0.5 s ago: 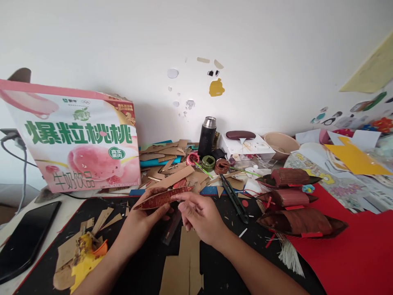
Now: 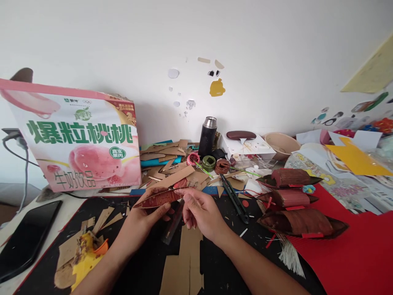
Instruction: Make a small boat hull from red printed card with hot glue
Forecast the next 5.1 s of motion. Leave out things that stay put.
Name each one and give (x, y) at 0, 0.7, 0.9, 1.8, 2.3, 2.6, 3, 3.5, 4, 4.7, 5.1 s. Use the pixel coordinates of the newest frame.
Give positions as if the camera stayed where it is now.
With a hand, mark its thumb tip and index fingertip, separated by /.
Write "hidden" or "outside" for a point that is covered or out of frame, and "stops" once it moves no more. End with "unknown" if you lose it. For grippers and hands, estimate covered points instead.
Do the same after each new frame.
red printed card boat hull: (162, 198) (168, 194) (168, 195) (171, 195) (169, 198) (168, 198) (169, 198) (169, 194) (173, 193) (154, 175) (158, 189)
left hand: (173, 201)/(169, 191) (169, 202)/(170, 207) (170, 204)/(172, 206) (159, 197)/(155, 192) (157, 194)/(152, 191) (158, 195)/(154, 189) (159, 195)/(155, 189) (159, 193)/(156, 189) (158, 190)/(160, 183) (140, 186)/(142, 186) (142, 193)/(142, 194)
right hand: (185, 193)/(173, 193) (187, 188)/(185, 212) (187, 189)/(187, 216) (180, 195)/(186, 217) (176, 203)/(173, 212) (175, 204)/(170, 207) (175, 203)/(171, 209) (180, 196)/(185, 221) (186, 189)/(189, 209) (196, 180)/(191, 192) (196, 183)/(197, 192)

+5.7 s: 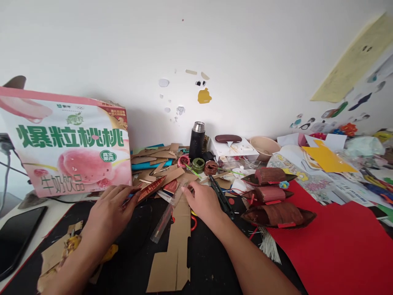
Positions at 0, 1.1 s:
long notched brown cardboard sheet: (176, 244) (174, 254)
left hand: (140, 192)/(141, 192) (176, 201)/(179, 188)
right hand: (183, 188)/(188, 190) (174, 196)/(176, 200)

